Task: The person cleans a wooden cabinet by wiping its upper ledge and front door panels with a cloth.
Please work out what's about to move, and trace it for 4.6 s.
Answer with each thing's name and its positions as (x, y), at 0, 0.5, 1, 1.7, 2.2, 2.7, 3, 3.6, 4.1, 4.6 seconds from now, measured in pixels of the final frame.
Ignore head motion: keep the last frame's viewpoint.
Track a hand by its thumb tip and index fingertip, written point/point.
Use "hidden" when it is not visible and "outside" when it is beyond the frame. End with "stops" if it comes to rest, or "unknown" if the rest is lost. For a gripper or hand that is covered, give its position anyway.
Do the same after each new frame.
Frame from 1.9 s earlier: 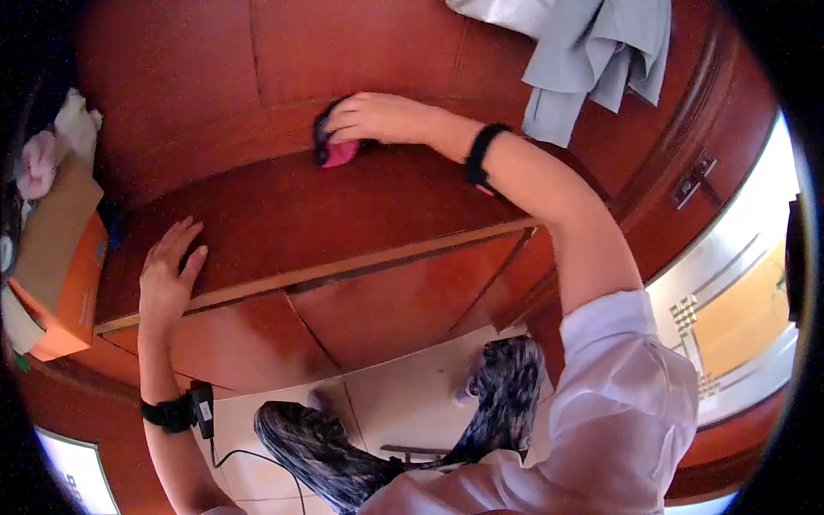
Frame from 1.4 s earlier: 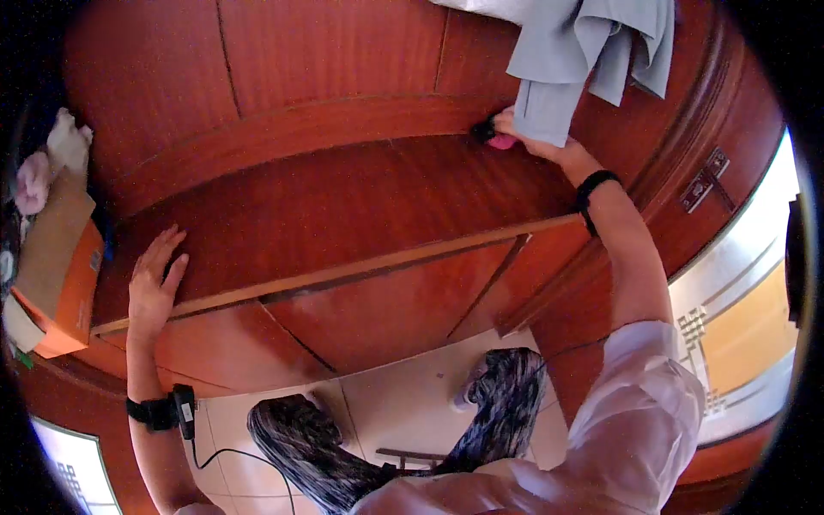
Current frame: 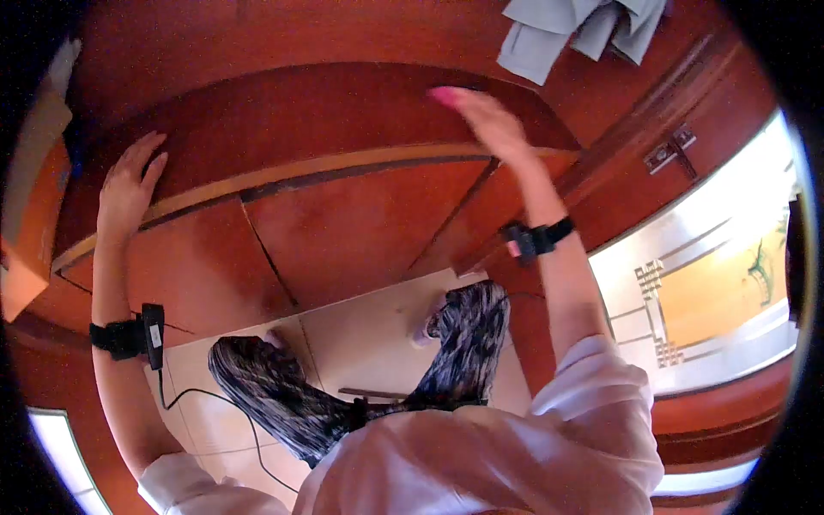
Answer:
pink cloth with black trim: (449, 98) (429, 113) (519, 95) (535, 100) (529, 103) (242, 162) (403, 118) (338, 115) (498, 95) (267, 149)
left hand: (154, 159)/(153, 140) (154, 163)/(154, 142) (145, 171)/(146, 152) (140, 172)/(141, 152) (142, 166)/(140, 148) (130, 175)/(129, 156) (138, 171)/(137, 152) (139, 169)/(140, 151) (140, 169)/(140, 151) (135, 170)/(134, 159)
right hand: (454, 99)/(439, 90) (447, 126)/(438, 108) (519, 100)/(517, 88) (543, 104)/(538, 96) (533, 107)/(530, 97) (254, 168)/(260, 152) (418, 126)/(418, 114) (355, 120)/(359, 113) (503, 94)/(504, 90) (281, 159)/(283, 136)

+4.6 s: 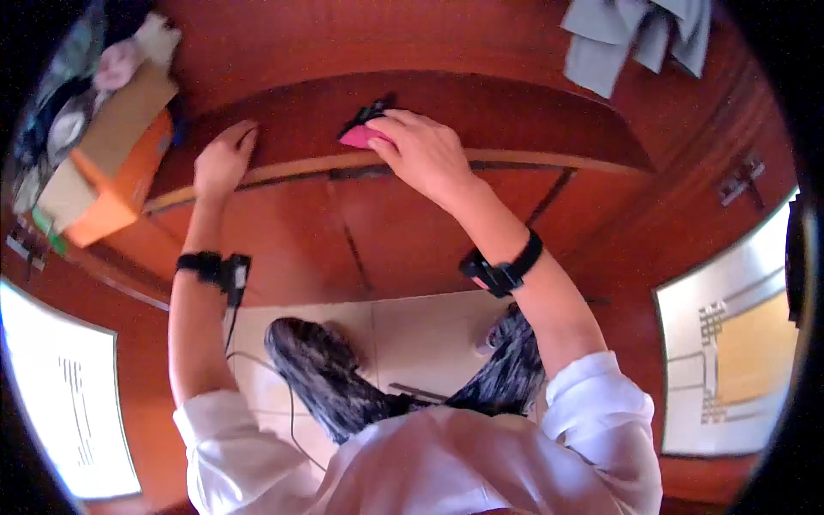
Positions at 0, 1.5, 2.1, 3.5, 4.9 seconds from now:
pink cloth with black trim: (366, 129) (230, 233) (344, 247) (308, 241) (190, 223)
left hand: (250, 129)/(250, 121) (240, 226)/(234, 219) (358, 266)/(345, 230) (315, 257)/(303, 221) (201, 203)/(178, 212)
right hand: (377, 138)/(380, 121) (463, 178)/(480, 146) (456, 162)/(469, 135) stops

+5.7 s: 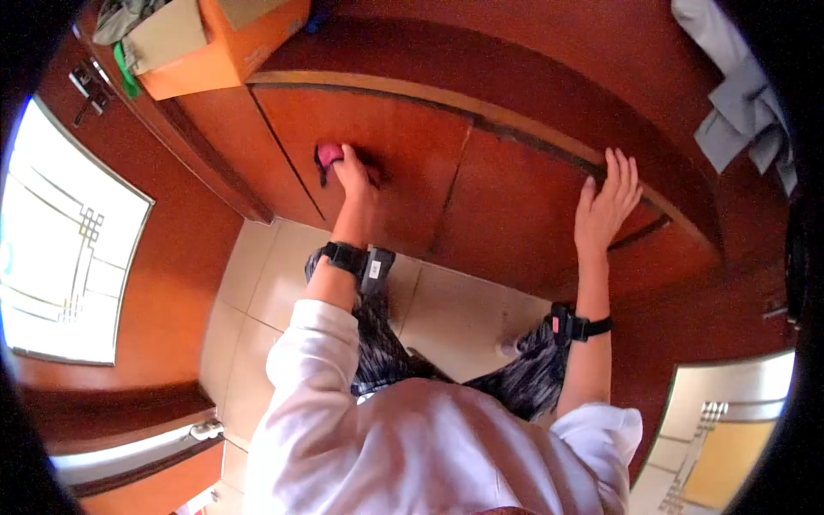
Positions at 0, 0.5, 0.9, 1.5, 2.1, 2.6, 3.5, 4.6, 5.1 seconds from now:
pink cloth with black trim: (335, 160) (391, 150) (414, 208) (468, 170) (461, 257) (493, 258) (484, 240) (501, 215) (532, 268)
left hand: (345, 139)/(349, 141) (429, 154)/(398, 133) (431, 198)/(424, 196) (487, 191)/(477, 157) (454, 223)/(457, 227) (484, 292)/(502, 266) (550, 143)/(575, 111) (544, 131)/(581, 112) (538, 129)/(574, 109)
right hand: (595, 172)/(608, 148) (593, 172)/(609, 148) (594, 175)/(609, 148) (593, 180)/(608, 149) (597, 185)/(612, 157) (515, 255)/(495, 245) (506, 225)/(492, 209) (528, 217)/(518, 202) (559, 258)/(548, 241)

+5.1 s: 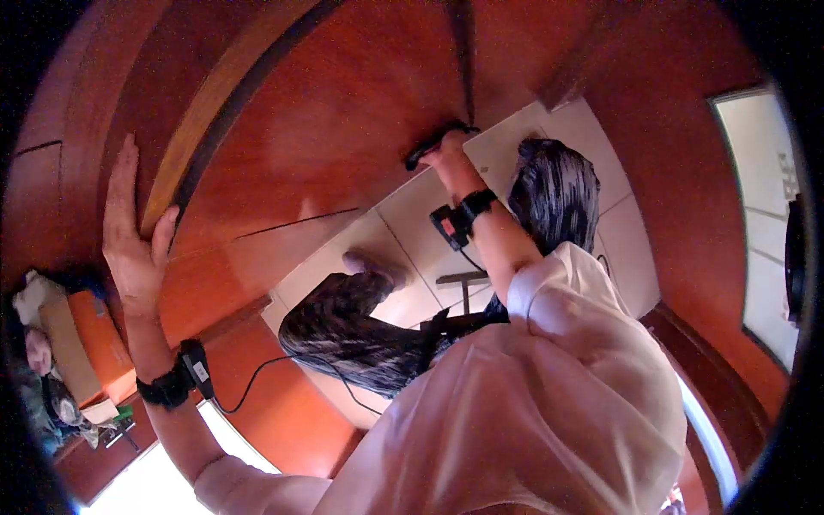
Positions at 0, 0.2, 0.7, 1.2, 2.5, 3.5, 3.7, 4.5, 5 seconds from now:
pink cloth with black trim: (435, 144) (440, 138) (440, 114) (459, 140) (372, 143) (393, 46) (281, 107) (298, 118) (264, 223)
left hand: (163, 194)/(132, 142) (163, 194)/(129, 142) (163, 192)/(131, 143) (172, 192)/(134, 146) (164, 195)/(125, 151) (158, 191)/(124, 139) (160, 192)/(125, 141) (166, 223)/(115, 174) (155, 235)/(119, 171)
right hand: (449, 104)/(421, 99) (449, 101)/(437, 99) (437, 107)/(457, 101) (467, 120)/(443, 113) (392, 94)/(351, 97) (329, 85)/(394, 18) (273, 171)/(244, 138) (295, 163)/(258, 147) (283, 224)/(244, 239)

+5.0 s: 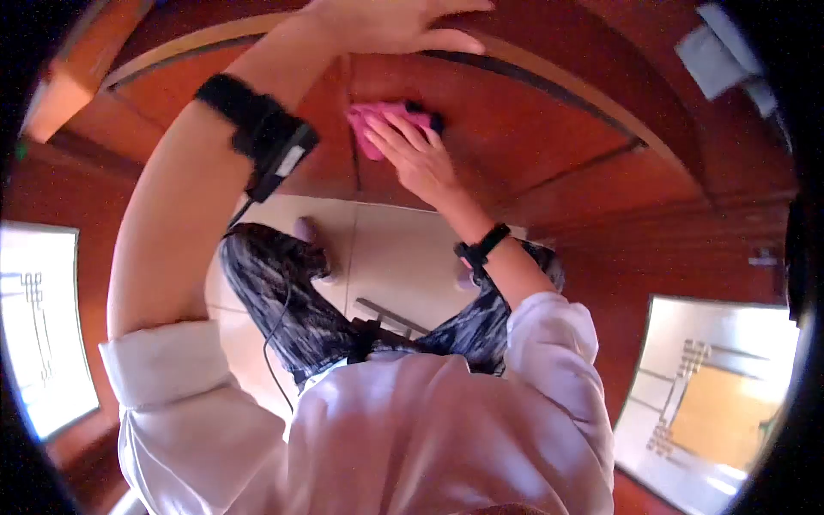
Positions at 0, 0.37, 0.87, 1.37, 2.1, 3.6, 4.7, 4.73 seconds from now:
pink cloth with black trim: (393, 127) (461, 91) (569, 158) (472, 177) hidden hidden (328, 107) (332, 114)
right hand: (397, 143)/(365, 119) (468, 116)/(450, 83) (546, 144)/(590, 154) (485, 167)/(479, 162) unknown

